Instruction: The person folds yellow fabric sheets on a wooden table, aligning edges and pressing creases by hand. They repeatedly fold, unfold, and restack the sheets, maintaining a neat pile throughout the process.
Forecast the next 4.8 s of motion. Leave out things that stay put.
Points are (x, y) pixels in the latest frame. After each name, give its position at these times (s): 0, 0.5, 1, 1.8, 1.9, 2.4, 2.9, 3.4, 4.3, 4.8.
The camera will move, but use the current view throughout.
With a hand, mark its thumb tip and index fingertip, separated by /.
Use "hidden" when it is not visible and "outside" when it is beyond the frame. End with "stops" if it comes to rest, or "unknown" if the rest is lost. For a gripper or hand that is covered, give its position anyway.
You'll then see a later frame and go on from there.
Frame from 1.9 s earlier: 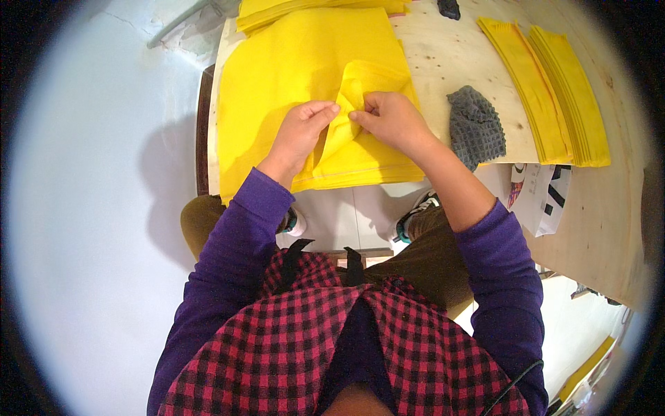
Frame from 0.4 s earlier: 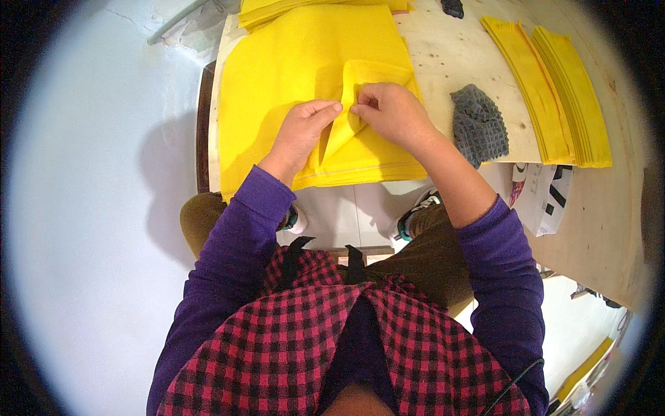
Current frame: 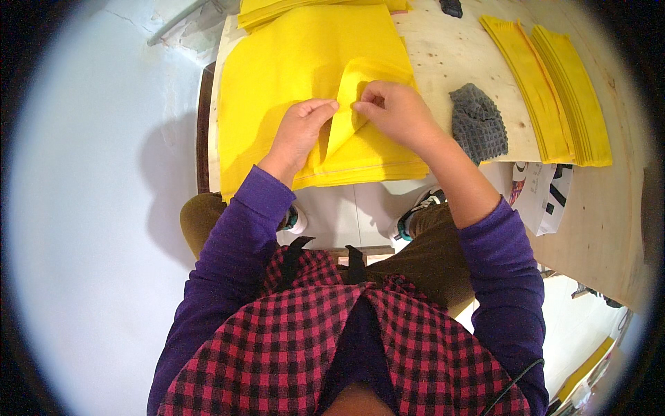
left hand: (333, 105)/(342, 108) (332, 103)/(341, 110) (328, 104)/(339, 110) (327, 105)/(336, 108) (327, 105)/(336, 108) (327, 105)/(338, 109) (343, 117)/(346, 118) (339, 103)/(356, 109) (337, 139)/(346, 111) (230, 162)/(238, 131)
right hand: (358, 107)/(368, 106) (368, 95)/(373, 85) (364, 106)/(366, 94) (358, 116)/(358, 99) (359, 115)/(359, 99) (359, 110)/(372, 87) (371, 99)/(380, 58) (408, 107)/(389, 88) (402, 102)/(402, 96) (406, 93)/(407, 86)

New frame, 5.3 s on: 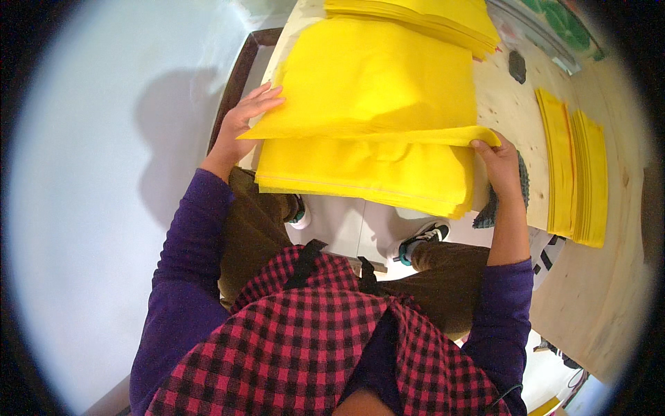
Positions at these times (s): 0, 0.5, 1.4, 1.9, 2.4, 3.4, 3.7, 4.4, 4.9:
bunch of yellow fabric sheets: (374, 92) (374, 87) (371, 85) (371, 85) (376, 82) (374, 81) (371, 76) (386, 85) (380, 91)
gray knitted cloth: (499, 198) (499, 198) (499, 198) (499, 198) (499, 198) (510, 198) (503, 191) (510, 190) (510, 188)
left hand: (279, 123)/(284, 100) (283, 114)/(289, 104) (265, 85)/(279, 87) (272, 84)/(278, 98) (269, 85)/(279, 91) (260, 90)/(267, 93) (261, 88)/(270, 92) (270, 99)/(275, 103) (277, 110)/(281, 105)
right hand: (472, 141)/(471, 132) (475, 136)/(473, 127) (475, 112)/(470, 114) (473, 109)/(474, 115) (471, 107)/(475, 116) (508, 153)/(526, 149) (502, 162)/(506, 160) (531, 159)/(539, 158) (465, 130)/(477, 111)

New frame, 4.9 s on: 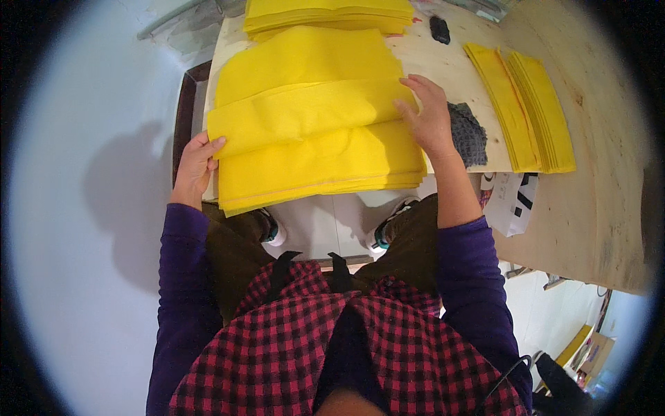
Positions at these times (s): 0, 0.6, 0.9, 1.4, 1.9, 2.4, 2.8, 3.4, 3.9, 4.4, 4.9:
bunch of yellow fabric sheets: (310, 92) (305, 91) (302, 90) (300, 91) (297, 91) (302, 89) (295, 89) (302, 89) (307, 96) stops
left hand: (222, 137)/(225, 131) (217, 130)/(225, 127) (211, 125)/(224, 127) (226, 133)/(229, 128) (225, 133)/(230, 127) (229, 135)/(229, 122) (225, 142)/(224, 125) (225, 144)/(223, 128) (223, 157)/(225, 140) (217, 155)/(224, 141) (221, 150)/(224, 140)
right hand: (400, 102)/(406, 81) (339, 136)/(341, 101) (354, 195)/(354, 164) (357, 172)/(358, 138) (303, 131)/(303, 96) (352, 187)/(343, 148) (386, 104)/(385, 60) (399, 111)/(397, 93) (421, 143)/(415, 131) (419, 132)/(412, 120) (425, 135)/(420, 124)

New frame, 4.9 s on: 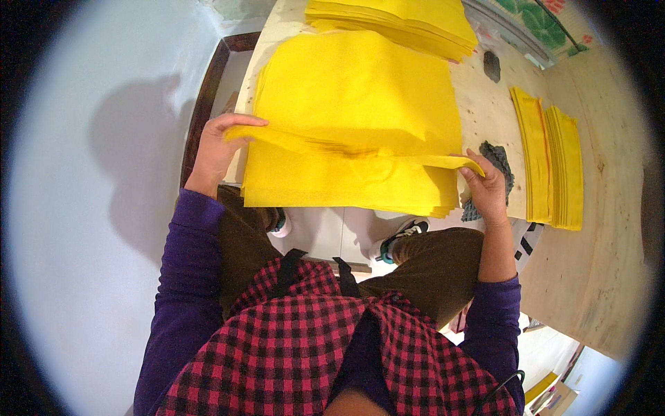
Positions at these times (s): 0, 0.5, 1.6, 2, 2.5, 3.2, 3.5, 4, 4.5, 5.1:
left hand: (255, 132)/(261, 122) (246, 130)/(250, 113) (265, 114)/(264, 96) (266, 117)/(264, 100) (268, 118)/(258, 95) (270, 117)/(260, 90) (271, 119)/(259, 91) (256, 109)/(241, 83) (410, 137)/(395, 102) (315, 115)/(289, 87)
right hand: (461, 168)/(458, 157) (464, 154)/(460, 147) (455, 130)/(461, 120) (451, 133)/(461, 121) (455, 132)/(462, 120) (320, 133)/(340, 88) (333, 133)/(363, 101) (403, 138)/(434, 117) (405, 138)/(435, 117) (327, 127)/(355, 94)

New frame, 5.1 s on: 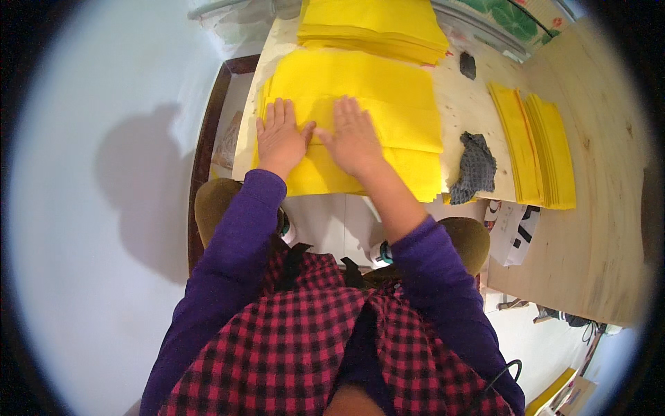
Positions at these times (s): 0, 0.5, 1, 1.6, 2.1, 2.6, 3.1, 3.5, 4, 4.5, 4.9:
right hand: (320, 130)/(343, 102) (401, 143)/(425, 122) (435, 155)/(420, 157) (441, 140)/(432, 145) (439, 143)/(432, 147) (443, 146)/(437, 152) (445, 115)/(438, 119) (434, 94)/(430, 96) (431, 96)/(434, 89) stops

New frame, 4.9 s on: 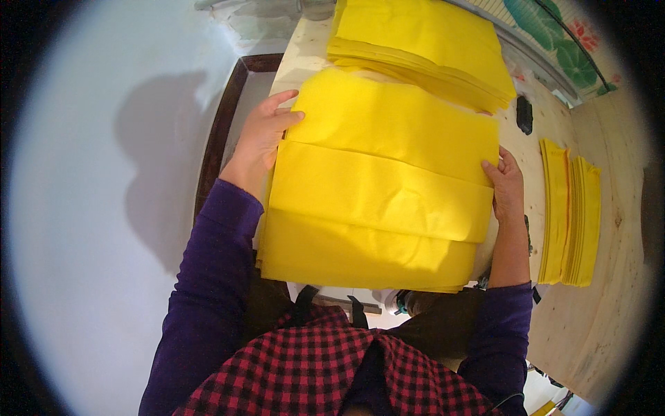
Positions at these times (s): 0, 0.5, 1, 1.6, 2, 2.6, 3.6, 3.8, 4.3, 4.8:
bunch of yellow fabric sheets: (390, 154) (387, 156) (383, 166) (385, 167) (386, 167) (383, 172) (383, 179) stops
left hand: (300, 111)/(296, 96) (298, 116)/(288, 100) (285, 131)/(285, 112) (286, 126)/(283, 105) (286, 125)/(283, 119) (284, 129)/(287, 119) (281, 134)/(289, 113) (277, 137)/(288, 127) stops
right hand: (484, 161)/(491, 145) (485, 157)/(484, 146) (482, 162)/(480, 158) (483, 161)/(482, 155) (487, 160)/(489, 160) (493, 168)/(490, 167) (483, 178)/(484, 176) stops

